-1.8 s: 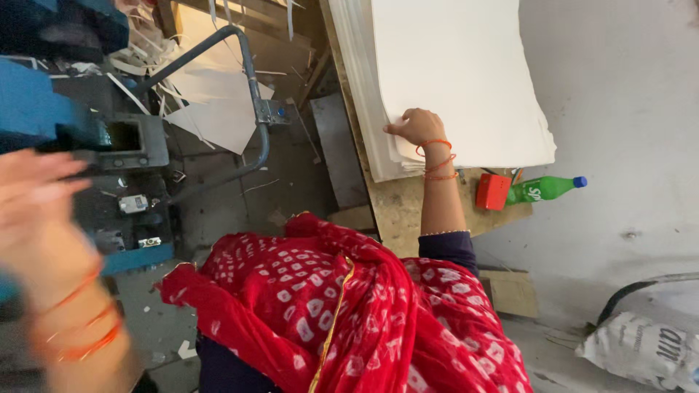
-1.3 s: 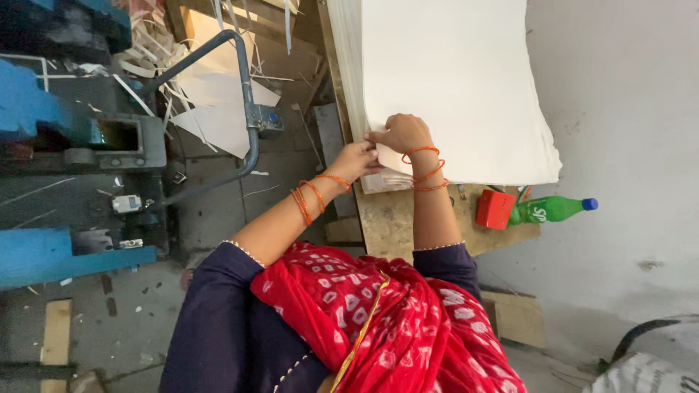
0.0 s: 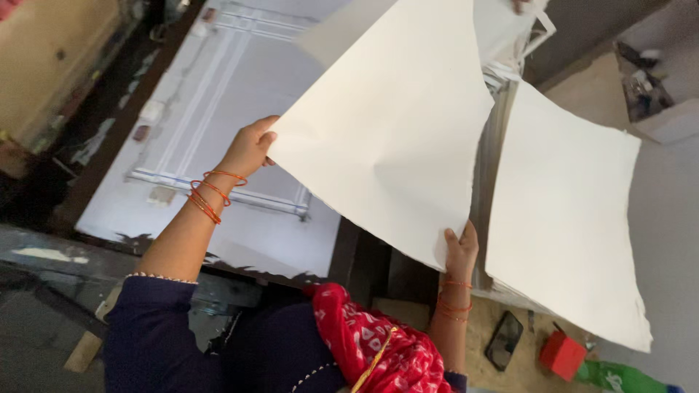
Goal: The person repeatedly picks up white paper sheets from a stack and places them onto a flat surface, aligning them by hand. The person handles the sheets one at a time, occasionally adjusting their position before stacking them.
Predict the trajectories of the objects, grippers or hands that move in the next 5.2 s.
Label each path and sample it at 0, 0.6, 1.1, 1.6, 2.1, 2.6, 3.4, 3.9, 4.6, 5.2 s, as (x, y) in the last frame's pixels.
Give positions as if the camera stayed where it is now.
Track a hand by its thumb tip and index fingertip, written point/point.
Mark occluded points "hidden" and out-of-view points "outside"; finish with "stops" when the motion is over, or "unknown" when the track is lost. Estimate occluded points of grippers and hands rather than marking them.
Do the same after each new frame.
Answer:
white paper sheet: (391, 126) (272, 102) (224, 94) hidden hidden hidden hidden hidden hidden hidden
white paper sheet: (566, 207) (566, 207) (566, 207) (565, 221) (563, 227) (515, 212) (318, 77) (243, 107) hidden hidden
white paper sheet: hidden hidden hidden hidden hidden (553, 198) (553, 198) (553, 198) (562, 214) (562, 225)
left hand: (277, 133)/(287, 119) (157, 157)/(143, 161) unknown
right hand: (448, 230)/(458, 216) (339, 183)/(345, 172) (480, 206)/(495, 203) (487, 241)/(498, 247) (483, 236)/(492, 249) (568, 337)/(567, 335) (404, 164)/(408, 150) (347, 186)/(350, 174) (489, 240)/(501, 244) (484, 235)/(494, 244)

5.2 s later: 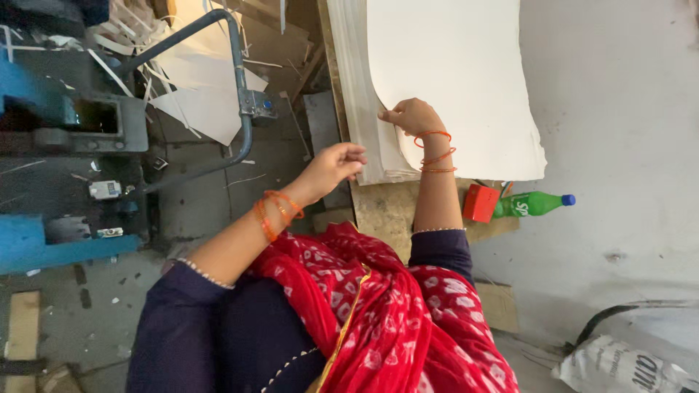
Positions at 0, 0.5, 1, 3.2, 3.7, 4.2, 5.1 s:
white paper sheet: (453, 76) (456, 78) (447, 58) hidden hidden hidden (14, 150)
white paper sheet: hidden hidden (534, 149) (457, 77) (452, 78) (380, 87) outside
left hand: (359, 165)/(365, 150) (349, 138)/(345, 122) (364, 142)/(372, 125) (19, 213)/outside (395, 137)/(397, 133) (269, 144)/(276, 135) outside
right hand: (379, 117)/(395, 124) (362, 125)/(386, 125) (449, 132)/(452, 125) (384, 125)/(399, 117) (375, 118)/(391, 117) (472, 185)/(475, 184) (268, 47)/(265, 15)

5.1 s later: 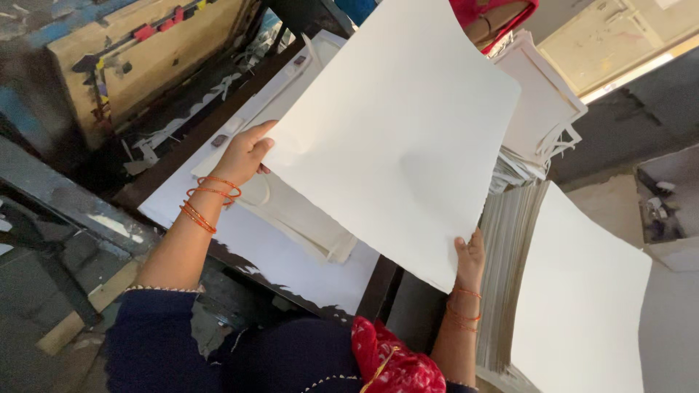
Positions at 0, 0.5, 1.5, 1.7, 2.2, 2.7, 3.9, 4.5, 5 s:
white paper sheet: (399, 136) (337, 163) (521, 116) (521, 116) hidden hidden hidden hidden hidden
white paper sheet: (579, 295) (579, 295) (579, 295) (579, 295) (580, 340) (580, 342) (576, 310) (579, 316) (533, 301)
left hand: (271, 142)/(279, 124) (231, 169)/(220, 170) (188, 221)/(178, 176) (250, 357)/(283, 341) (406, 355)/(413, 349) (469, 366)/(470, 362) (493, 335)/(498, 324) (483, 331)/(486, 318) (414, 293)/(420, 290)
right hand: (456, 237)/(464, 219) (383, 226)/(387, 216) (426, 240)/(425, 218) (499, 282)/(518, 282) (483, 322)/(494, 321) (497, 323)/(498, 324) (481, 304)/(495, 314) (486, 299)/(494, 307) outside

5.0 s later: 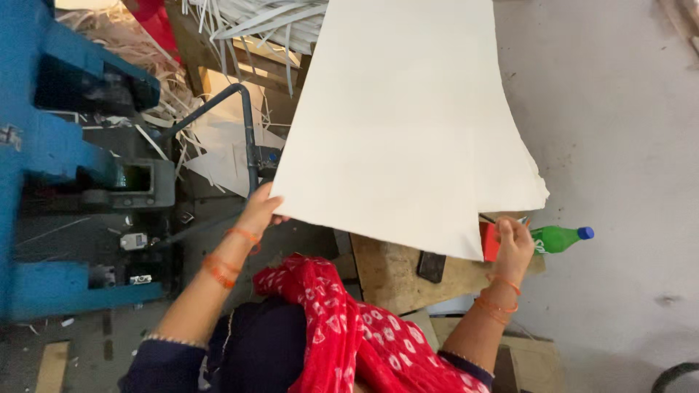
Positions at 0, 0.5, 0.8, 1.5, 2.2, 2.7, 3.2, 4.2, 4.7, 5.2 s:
white paper sheet: (393, 120) (374, 132) (381, 125) (153, 48) outside outside stops
white paper sheet: (508, 142) (508, 142) (508, 142) (508, 142) (508, 142) (508, 142) (428, 113) (440, 104) (343, 127) outside
left hand: (285, 195)/(292, 188) (273, 193)/(275, 173) (287, 132)/(301, 114) (65, 105)/(74, 65) outside unknown
right hand: (504, 223)/(500, 223) (463, 219)/(464, 213) (456, 213)/(460, 199) (362, 148)/(363, 124) (212, 162)/(212, 147) (352, 134)/(365, 125) (399, 177)/(420, 163) (405, 157)/(409, 159) (442, 221)/(445, 210) (268, 102)/(267, 85)

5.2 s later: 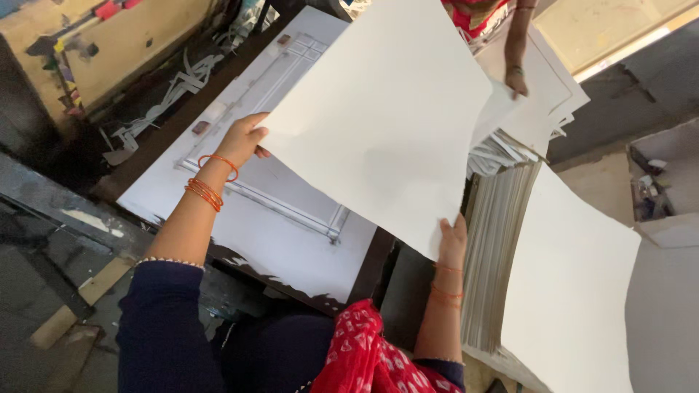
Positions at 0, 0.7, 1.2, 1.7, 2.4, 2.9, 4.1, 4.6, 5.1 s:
white paper sheet: (382, 126) (289, 126) (272, 137) (272, 137) (272, 137) (272, 137) (272, 137) hidden hidden
white paper sheet: (568, 284) (568, 284) (568, 284) (566, 302) (560, 310) (531, 278) (337, 126) (310, 115) (310, 115)
white paper sheet: hidden hidden hidden hidden hidden hidden (543, 268) (543, 268) (567, 284)
left hand: (268, 130)/(277, 119) (196, 154)/(185, 157) (169, 140)/(103, 113) unknown
right hand: (441, 218)/(446, 205) (396, 222)/(399, 213) (524, 277)/(522, 275) (481, 299)/(500, 309) (500, 296)/(502, 305) (568, 377)/(575, 383) (386, 199)/(390, 190) (399, 206)/(400, 196) (486, 306)/(507, 309)

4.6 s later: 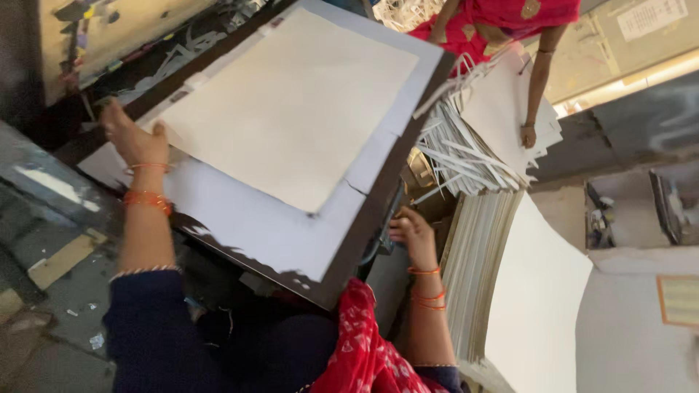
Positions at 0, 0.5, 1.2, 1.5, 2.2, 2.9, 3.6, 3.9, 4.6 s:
white paper sheet: (535, 300) (544, 310) (540, 344) (543, 326) (468, 241) (330, 136) hidden hidden hidden
white paper sheet: hidden hidden hidden hidden (540, 306) (540, 306) (537, 314) (527, 327) (521, 342)
left hand: (162, 116)/(101, 81) (310, 261)/(309, 223) (460, 349)/(456, 340) (468, 340)/(476, 338) (366, 205)/(377, 190) (219, 152)/(202, 146) unknown
right hand: (406, 221)/(405, 211) (465, 322)/(482, 326) (471, 328)/(475, 335) (493, 347)/(490, 344) (468, 325)/(475, 312) (369, 222)/(368, 213) (469, 323)/(484, 330) (461, 331)/(472, 341) (457, 327)/(465, 336)

